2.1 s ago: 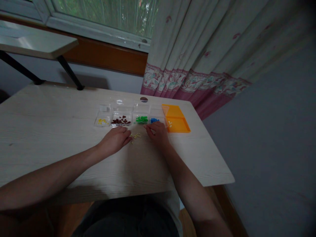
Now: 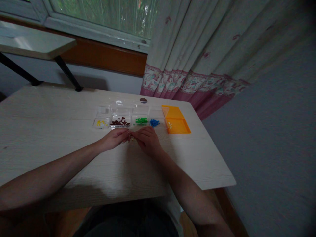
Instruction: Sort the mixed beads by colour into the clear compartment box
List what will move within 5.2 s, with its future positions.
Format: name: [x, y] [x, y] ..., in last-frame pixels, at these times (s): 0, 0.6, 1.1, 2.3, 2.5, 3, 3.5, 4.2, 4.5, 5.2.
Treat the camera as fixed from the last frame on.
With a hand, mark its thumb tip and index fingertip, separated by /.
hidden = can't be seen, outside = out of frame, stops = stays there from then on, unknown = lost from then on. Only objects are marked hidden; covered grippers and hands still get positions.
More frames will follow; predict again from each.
small pale yellow bead: [130, 133] [141, 128] [173, 122] hidden hidden hidden hidden hidden hidden hidden
left hand: [131, 132]/[128, 140] [129, 127]/[129, 136] [128, 128]/[126, 137] [131, 137]/[132, 133] [131, 137]/[131, 134] [130, 135]/[129, 136] [129, 131]/[127, 134] [130, 132]/[125, 137] stops
right hand: [134, 137]/[128, 134] [144, 130]/[140, 128] [176, 122]/[173, 121] [161, 122]/[160, 121] [157, 123]/[155, 123] [148, 127]/[147, 127] [142, 132]/[139, 131] [131, 139]/[130, 138] [131, 139]/[130, 137] [132, 138]/[129, 136]

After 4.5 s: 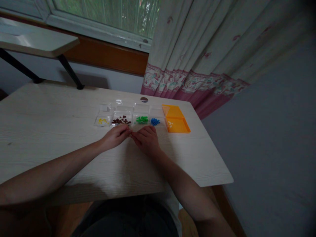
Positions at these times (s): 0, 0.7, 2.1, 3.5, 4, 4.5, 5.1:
small pale yellow bead: [130, 133] [130, 132] [172, 122] hidden hidden hidden hidden
left hand: [131, 131]/[126, 136] [132, 129]/[128, 136] [131, 132]/[130, 137] [134, 139]/[133, 138] [133, 137]/[132, 138] [131, 131]/[131, 134] [129, 128]/[132, 130]
right hand: [132, 137]/[131, 135] [133, 136]/[130, 134] [175, 122]/[173, 122] [168, 119]/[166, 119] [150, 125]/[148, 124] [130, 148]/[131, 147] [129, 146]/[128, 145]

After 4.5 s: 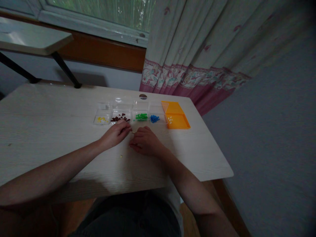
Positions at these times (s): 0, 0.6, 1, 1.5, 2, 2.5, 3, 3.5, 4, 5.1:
small pale yellow bead: hidden [128, 141] [166, 116] [174, 118] hidden hidden hidden hidden hidden hidden
small pale yellow bead: hidden hidden hidden hidden hidden hidden [133, 132] [133, 127] [132, 127] [171, 116]
right hand: [130, 146]/[131, 145] [129, 143]/[128, 143] [169, 115]/[169, 116] [176, 117]/[175, 119] [178, 114]/[176, 115] [171, 114]/[169, 116] [147, 123]/[146, 124] [135, 132]/[133, 128] [133, 131]/[132, 130] [174, 115]/[173, 116]

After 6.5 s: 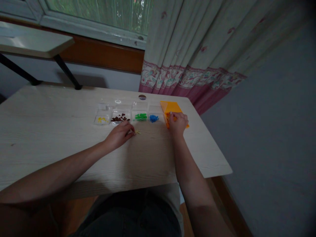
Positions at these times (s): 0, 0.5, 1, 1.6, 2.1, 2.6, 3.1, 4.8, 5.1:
small pale yellow bead: [135, 133] [134, 129] [130, 127] [130, 128] [157, 115] [172, 117] hidden hidden hidden
left hand: [135, 133]/[134, 132] [133, 129]/[132, 131] [131, 123]/[128, 130] [132, 124]/[128, 132] [130, 124]/[129, 132] [130, 125]/[129, 133] [132, 129]/[134, 129] unknown
right hand: [172, 113]/[170, 114] [159, 115]/[158, 115] [132, 131]/[129, 127] [132, 132]/[129, 130] [158, 115]/[156, 115] [174, 116]/[173, 116] [173, 115]/[171, 115] [134, 130]/[131, 125] [134, 130]/[131, 128]

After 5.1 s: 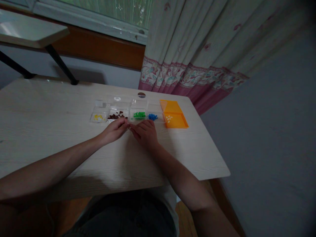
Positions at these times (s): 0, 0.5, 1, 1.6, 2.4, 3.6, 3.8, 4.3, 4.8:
small pale yellow bead: [129, 125] [129, 126] [138, 122] [172, 115] hidden hidden hidden hidden hidden
small pale yellow bead: hidden hidden hidden hidden hidden [130, 124] [130, 122] [130, 124] [167, 114]
left hand: [130, 123]/[127, 128] [130, 124]/[126, 129] [130, 124]/[128, 130] [129, 123]/[129, 129] [132, 132]/[134, 127] [130, 124]/[128, 128] [129, 121]/[126, 127] [130, 122]/[126, 129] [130, 125]/[130, 128]
right hand: [131, 129]/[128, 126] [131, 130]/[128, 129] [140, 123]/[139, 123] [174, 113]/[171, 114] [171, 112]/[169, 114] [136, 129]/[134, 124] [132, 128]/[130, 123] [131, 128]/[129, 127] [168, 113]/[167, 114]

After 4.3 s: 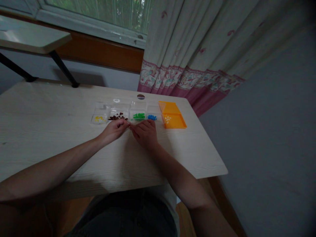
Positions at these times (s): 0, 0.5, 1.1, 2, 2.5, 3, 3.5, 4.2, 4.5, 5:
small pale yellow bead: [130, 125] [166, 115] [170, 116] hidden hidden hidden hidden hidden hidden hidden
small pale yellow bead: hidden hidden hidden hidden hidden hidden [134, 133] [131, 125] [131, 127] [131, 128]
left hand: [131, 123]/[127, 130] [130, 126]/[130, 129] [133, 134]/[136, 130] [133, 134]/[133, 134] [132, 132]/[132, 133] [134, 134]/[133, 135] [135, 132]/[133, 135] [132, 124]/[131, 123] [132, 125]/[131, 124] [133, 125]/[133, 125]
right hand: [132, 129]/[129, 128] [167, 114]/[166, 115] [171, 115]/[170, 116] [170, 113]/[169, 116] [161, 114]/[160, 115] [158, 115]/[157, 116] [140, 125]/[139, 124] [132, 133]/[130, 128] [131, 132]/[130, 130] [131, 133]/[130, 132]

